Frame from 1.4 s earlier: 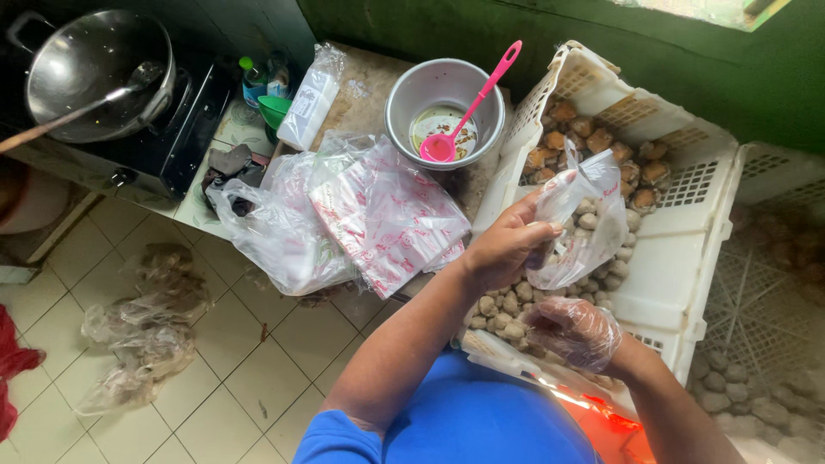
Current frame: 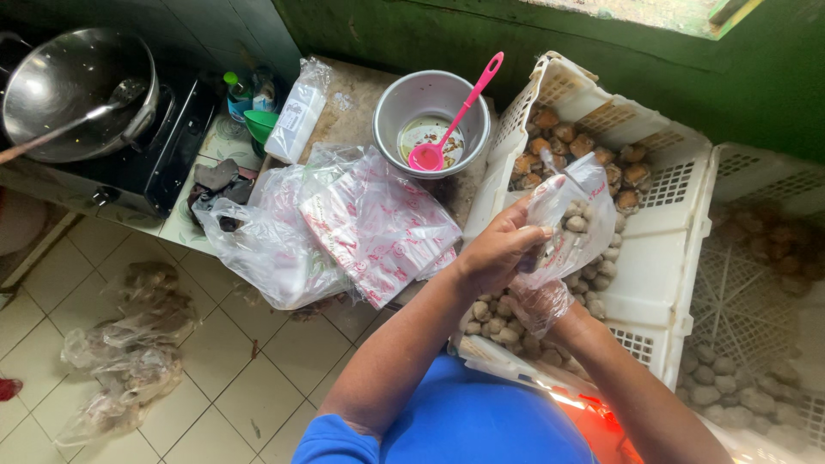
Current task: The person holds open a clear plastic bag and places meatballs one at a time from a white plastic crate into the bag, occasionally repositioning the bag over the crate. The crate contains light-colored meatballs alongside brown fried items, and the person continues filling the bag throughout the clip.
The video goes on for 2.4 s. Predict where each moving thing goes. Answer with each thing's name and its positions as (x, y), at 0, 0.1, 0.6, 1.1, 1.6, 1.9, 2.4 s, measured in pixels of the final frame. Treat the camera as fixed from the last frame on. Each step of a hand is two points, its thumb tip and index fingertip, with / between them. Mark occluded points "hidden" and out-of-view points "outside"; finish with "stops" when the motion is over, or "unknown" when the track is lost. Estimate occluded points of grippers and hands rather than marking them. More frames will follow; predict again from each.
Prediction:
clear plastic bag of meatballs: (570, 224) (569, 223) (573, 225) (569, 224) (571, 234) (568, 228) (537, 222)
left hand: (554, 230)/(567, 174) (541, 236)/(552, 189) (549, 233)/(559, 182) (552, 240)/(568, 184) (536, 244)/(546, 193) (529, 244)/(540, 193) (515, 205)/(530, 185)
right hand: (512, 300)/(503, 277) (510, 299)/(502, 273) (502, 297)/(499, 283) (571, 262)/(567, 228) (586, 328)/(575, 326) (566, 358)/(567, 343) (569, 227)/(537, 212)

